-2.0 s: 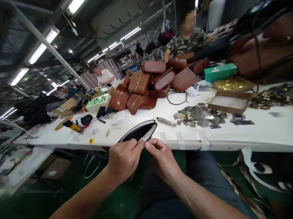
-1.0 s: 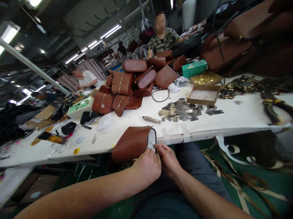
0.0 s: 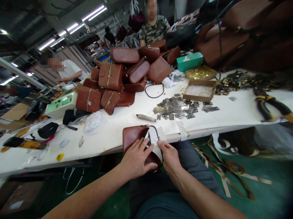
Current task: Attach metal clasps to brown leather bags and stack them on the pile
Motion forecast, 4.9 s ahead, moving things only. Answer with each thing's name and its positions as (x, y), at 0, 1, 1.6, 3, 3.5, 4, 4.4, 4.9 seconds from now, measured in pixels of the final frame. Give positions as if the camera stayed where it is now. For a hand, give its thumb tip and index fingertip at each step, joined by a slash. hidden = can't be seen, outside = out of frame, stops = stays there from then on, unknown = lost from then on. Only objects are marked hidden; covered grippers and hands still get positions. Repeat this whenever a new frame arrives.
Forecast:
metal backing plate: hidden hidden (163, 120) (149, 141) (151, 141) (151, 141) (150, 141) (151, 143)
left hand: (155, 165)/(153, 145) (150, 161)/(151, 146) (149, 160)/(150, 146) (148, 156)/(149, 146) stops
right hand: (157, 141)/(157, 142) (168, 119)/(169, 114) (164, 124)/(163, 123) (152, 146)/(149, 145) (153, 145)/(150, 136) (153, 143)/(148, 136) (153, 143)/(148, 139) (145, 120)/(145, 115)

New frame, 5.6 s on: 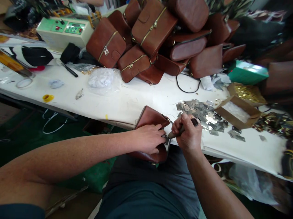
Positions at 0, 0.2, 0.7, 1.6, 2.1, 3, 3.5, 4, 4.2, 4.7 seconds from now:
brown leather bag: (151, 134) (151, 134) (152, 134) (150, 136) (172, 163) (175, 165) (174, 160) (174, 161) (174, 162) (174, 164)
tape-wrapped hand tool: (182, 128) (179, 130) (195, 138) (174, 157) (175, 144) (181, 133) (184, 131) (178, 133) (182, 134) (187, 137)
metal backing plate: (166, 140) (166, 140) (166, 139) (168, 141) (163, 148) (163, 139) stops
left hand: (160, 150)/(162, 142) (159, 150)/(162, 142) (158, 149)/(163, 142) (161, 150)/(161, 142) (161, 154)/(160, 145) (164, 142)/(162, 145) (166, 140)/(164, 143) (166, 143)/(163, 144) stops
right hand: (182, 113)/(185, 124) (176, 117)/(179, 128) (188, 129)/(185, 138) (166, 151)/(166, 151) (180, 155)/(180, 156) (184, 122)/(183, 132) (190, 117)/(189, 127) (177, 125)/(176, 134) (185, 124)/(181, 133) (183, 130)/(180, 137)

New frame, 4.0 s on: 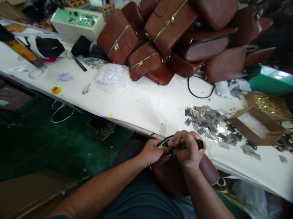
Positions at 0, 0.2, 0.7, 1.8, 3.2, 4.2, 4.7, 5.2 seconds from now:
brown leather bag: (176, 172) (176, 173) (176, 174) (162, 183) (164, 180) (160, 181) (161, 182) (161, 179)
tape-wrapped hand tool: (184, 143) (189, 145) (194, 149) (186, 117) stops
metal backing plate: (167, 144) (166, 144) (166, 145) (168, 168) (174, 163) (172, 164) hidden hidden
white tape strip: hidden hidden hidden (232, 191) (194, 178) (224, 204) (231, 209) outside
left hand: (170, 151)/(165, 151) (170, 151)/(165, 151) (170, 150)/(166, 151) (163, 172)/(161, 169) (170, 173)/(175, 163) (174, 170)/(171, 161) (181, 172)/(176, 165) (180, 165)/(171, 162)
right hand: (185, 136)/(182, 145) (195, 137)/(189, 146) (192, 143)/(187, 151) (249, 191)/(245, 186) (205, 184)/(203, 185) (180, 170)/(179, 171) (184, 172)/(182, 174) outside

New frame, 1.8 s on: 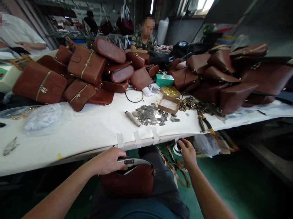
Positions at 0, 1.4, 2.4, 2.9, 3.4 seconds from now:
metal backing plate: (129, 162) (132, 155) (132, 157) hidden hidden
white tape strip: (177, 148) (143, 154) (166, 157) (170, 157) (153, 170)
left hand: (125, 167)/(125, 167) (131, 164)/(134, 155) (134, 160)/(132, 156) (139, 158)/(137, 156) (137, 154)/(133, 156)
right hand: (180, 141)/(181, 139) (147, 153)/(151, 155) (138, 157)/(140, 158) (141, 156)/(142, 159) (156, 166)/(156, 174)

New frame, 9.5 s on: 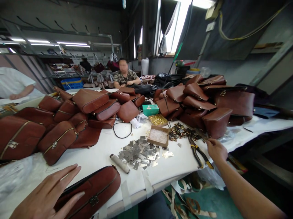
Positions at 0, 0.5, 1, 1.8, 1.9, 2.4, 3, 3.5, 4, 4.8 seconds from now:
brown leather bag: hidden (79, 197) (79, 197) (79, 197) (79, 197) (79, 197) (79, 197) (79, 197) (79, 197) (84, 191)
gold metal clasp: (206, 140) (139, 199) outside outside outside outside outside outside outside (79, 197)
right hand: (206, 141)/(205, 141) (141, 195)/(140, 192) outside/(100, 218) outside/(110, 216) outside/(110, 213) outside/(111, 218) outside outside outside (79, 202)/(80, 203)

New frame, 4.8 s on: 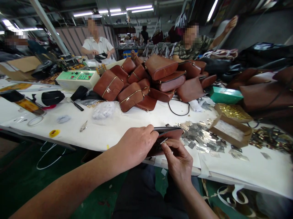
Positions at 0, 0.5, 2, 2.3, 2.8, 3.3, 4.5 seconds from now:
brown leather bag: (160, 140) (158, 138) (158, 143) (159, 147) (157, 147) (139, 163) (151, 164)
gold metal clasp: (163, 142) (163, 144) (165, 152) (165, 158) (164, 162) hidden hidden
left hand: (152, 140)/(154, 139) (157, 144)/(161, 148) (161, 150)/(160, 148) (160, 154)/(159, 155) (155, 159)/(161, 155) (160, 194)/(165, 185) (165, 175)/(164, 172)
right hand: (163, 145)/(164, 146) (165, 146)/(165, 148) (172, 150)/(174, 139) (169, 155)/(170, 148) (178, 167)/(184, 160) (166, 171)/(162, 168) (175, 173)/(175, 172)

